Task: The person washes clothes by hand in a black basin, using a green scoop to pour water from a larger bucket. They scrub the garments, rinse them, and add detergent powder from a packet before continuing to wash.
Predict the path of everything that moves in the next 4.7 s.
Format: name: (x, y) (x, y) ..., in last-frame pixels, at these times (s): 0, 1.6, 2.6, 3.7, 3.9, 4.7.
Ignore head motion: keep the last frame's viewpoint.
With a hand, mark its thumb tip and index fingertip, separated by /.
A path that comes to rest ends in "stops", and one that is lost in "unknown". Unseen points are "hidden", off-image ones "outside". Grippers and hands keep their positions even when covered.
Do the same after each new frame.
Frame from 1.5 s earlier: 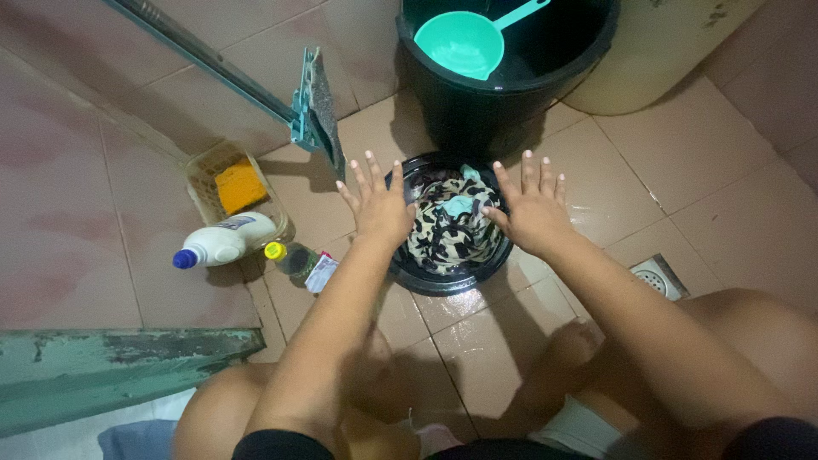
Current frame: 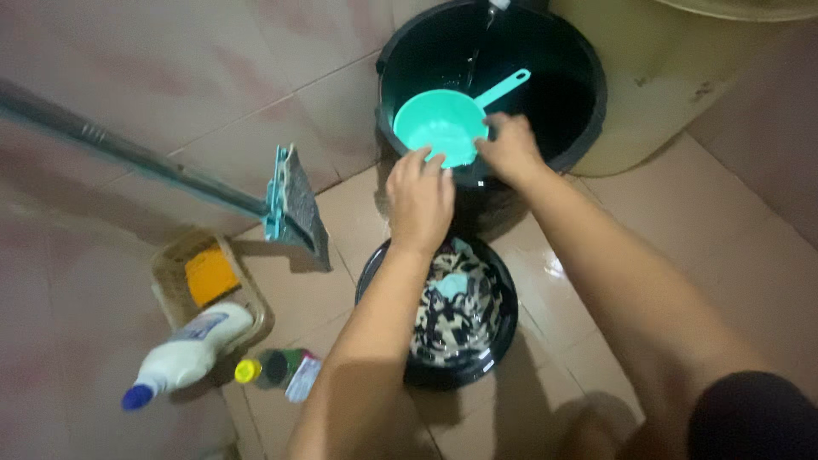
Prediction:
green plastic scoop: (446, 125) hidden (558, 256) stops
left hand: (448, 176)/(440, 156) (452, 179)/(424, 148) (445, 327)/(436, 328) (436, 306)/(429, 298) (432, 306)/(422, 304) (445, 270)/(444, 273)

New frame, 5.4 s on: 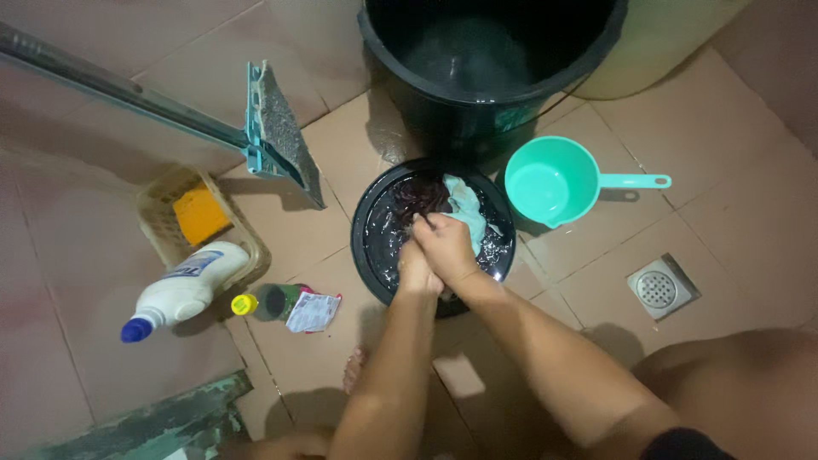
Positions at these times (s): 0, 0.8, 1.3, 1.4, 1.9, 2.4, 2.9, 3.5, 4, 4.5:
black and white patterned garment: (435, 271) (439, 276) (436, 251) (434, 274) (425, 247) (435, 223) (429, 238) (443, 240) (434, 232) (529, 188)
left hand: (420, 222)/(440, 226) (435, 258)/(427, 251) (411, 204)/(428, 221) (410, 212)/(429, 222) (372, 194)/(397, 208) (396, 165)/(408, 169) (392, 211)/(418, 218) (401, 215)/(448, 223) (421, 207)/(416, 205) (405, 215)/(396, 215)
right hand: (419, 218)/(425, 230) (442, 264)/(445, 255) (439, 201)/(432, 210) (419, 212)/(422, 228) (465, 186)/(455, 205) (440, 253)/(443, 224) (444, 247)/(427, 221) (436, 239)/(441, 218) (432, 205)/(434, 214) (577, 165)/(549, 165)

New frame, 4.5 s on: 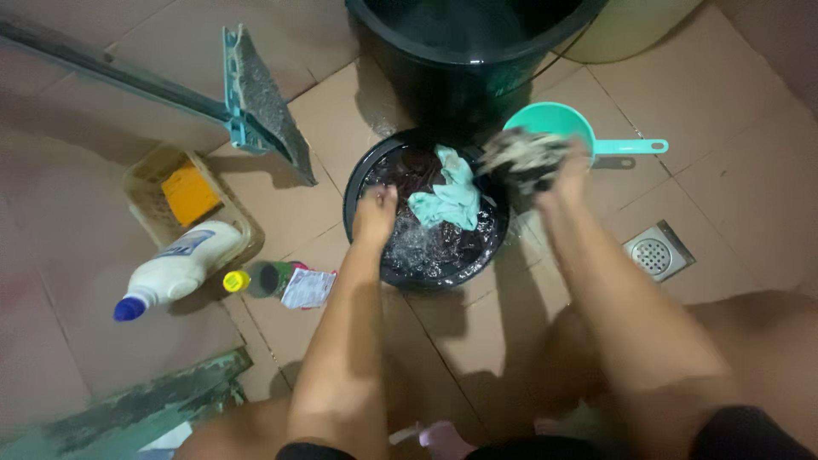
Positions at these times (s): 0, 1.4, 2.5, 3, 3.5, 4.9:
black and white patterned garment: (525, 158) (549, 139) stops
light blue garment: (447, 195) (427, 185) (463, 207) (446, 195) (442, 196) (399, 221)
left hand: (398, 188)/(389, 189) (347, 83)/(355, 76) (404, 234)/(396, 227) (423, 188)/(421, 187) (436, 209)/(430, 219) (412, 200)/(425, 214)
right hand: (574, 132)/(546, 132) (490, 114)/(475, 120) (427, 227)/(415, 216) (442, 194)/(434, 185) (461, 164)/(459, 165) (430, 207)/(429, 203)

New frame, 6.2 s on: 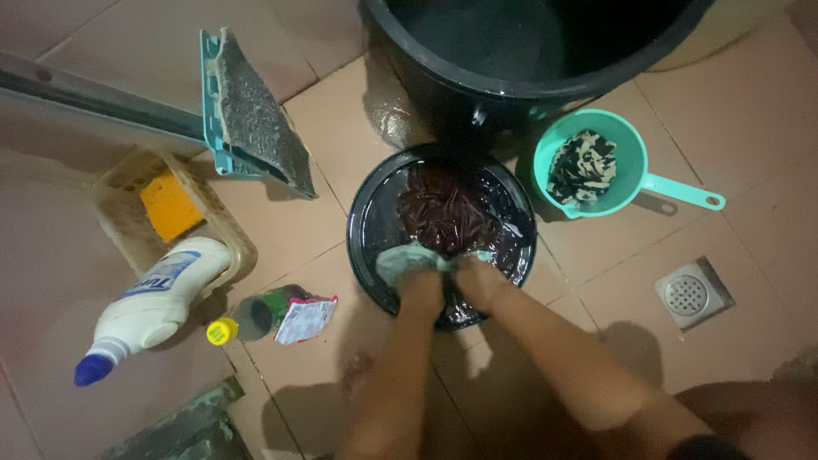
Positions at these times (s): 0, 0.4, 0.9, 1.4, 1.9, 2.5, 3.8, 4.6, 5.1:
light blue garment: (419, 262) (407, 265) (412, 265) (442, 261) (435, 271) (430, 258) (460, 259) (502, 215) (565, 158)
dark brown garment: (445, 210) (445, 210) (445, 210) (445, 210) (445, 210) (445, 210) (445, 210) (445, 210) (452, 234)
left hand: (436, 281)/(438, 276) (450, 239)/(448, 246) (450, 226)/(461, 232) (443, 224)/(454, 241) (438, 286)/(436, 283) (378, 240)/(400, 245) (475, 237)/(466, 228) (428, 202)/(434, 214) (450, 236)/(436, 236)
right hand: (461, 281)/(458, 277) (449, 231)/(452, 229) (457, 218)/(459, 219) (471, 195)/(478, 197) (465, 295)/(448, 271) (446, 270)/(432, 262) (452, 279)/(440, 253) (489, 228)/(484, 226) (492, 246)/(493, 224)

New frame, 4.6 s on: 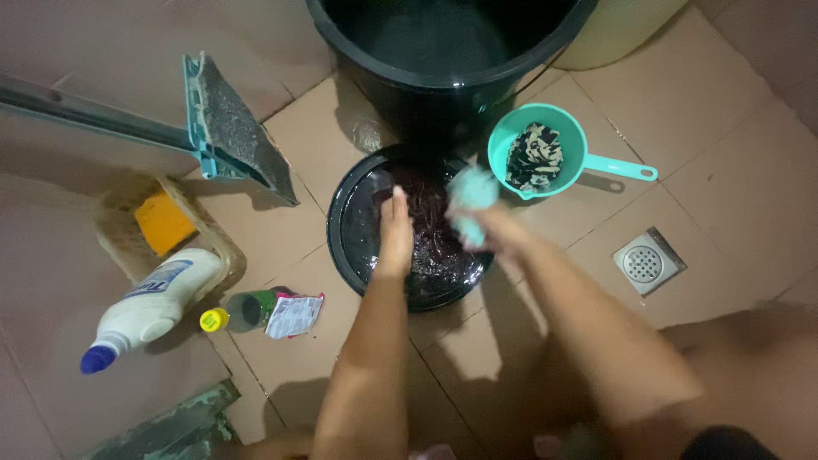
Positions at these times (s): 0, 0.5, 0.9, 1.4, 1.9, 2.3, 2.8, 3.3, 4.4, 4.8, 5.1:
light blue garment: (472, 201) (520, 144) (520, 144) (520, 144) (520, 144) (520, 144) (520, 144) hidden hidden hidden hidden
dark brown garment: (431, 220) (426, 217) (462, 217) (429, 214) (450, 205) (436, 215) (445, 209) (539, 138) (538, 155) stops
small black garment: hidden hidden hidden hidden hidden hidden hidden hidden (436, 207) (430, 184) (421, 193)
left hand: (404, 194)/(412, 206) (428, 225)/(416, 226) (475, 158)/(449, 141) (415, 253)/(383, 188) (428, 222)/(405, 170) (387, 178)/(418, 184) (440, 190)/(426, 176) (416, 221)/(412, 206) (433, 238)/(406, 198) (388, 172)/(395, 154) (391, 186)/(400, 147)
right hand: (459, 210)/(456, 211) (465, 228)/(466, 211) (430, 240)/(440, 181) (446, 180)/(430, 167) (501, 187)/(454, 178) (438, 198)/(434, 177) (439, 174)/(429, 187) (560, 122)/(554, 134) (441, 186)/(441, 196) (495, 170)/(489, 179) (452, 199)/(441, 193)

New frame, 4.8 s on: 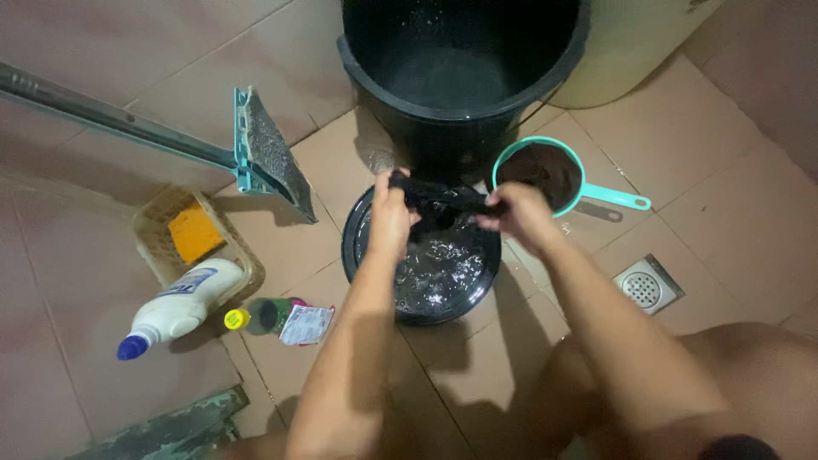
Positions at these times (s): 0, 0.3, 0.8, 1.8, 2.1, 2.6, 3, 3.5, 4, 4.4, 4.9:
small black garment: (438, 201) (430, 208) (435, 240) (467, 215) (554, 143) stops
round black basin: (421, 248) (421, 248) (421, 248) (421, 248) (421, 248) (416, 259) (457, 283) (526, 307) (563, 304) (560, 299) (555, 302)
left hand: (401, 188)/(408, 172) (404, 198)/(412, 164) (429, 205)/(432, 208) (445, 199)/(439, 204) (357, 254)/(334, 248) (337, 251)/(343, 266) (377, 257)/(379, 273) (448, 255)/(443, 270) (494, 232)/(482, 248) (503, 226)/(487, 241) (502, 228)/(486, 243)
right hand: (496, 187)/(491, 195) (457, 211)/(447, 207) (448, 230)/(444, 222) (462, 237)/(466, 234) (511, 204)/(507, 213) (491, 268)/(494, 255) (535, 309)/(537, 294) (597, 351)/(596, 345) (633, 360)/(629, 353) (621, 352)/(614, 347) (614, 356)/(609, 351)

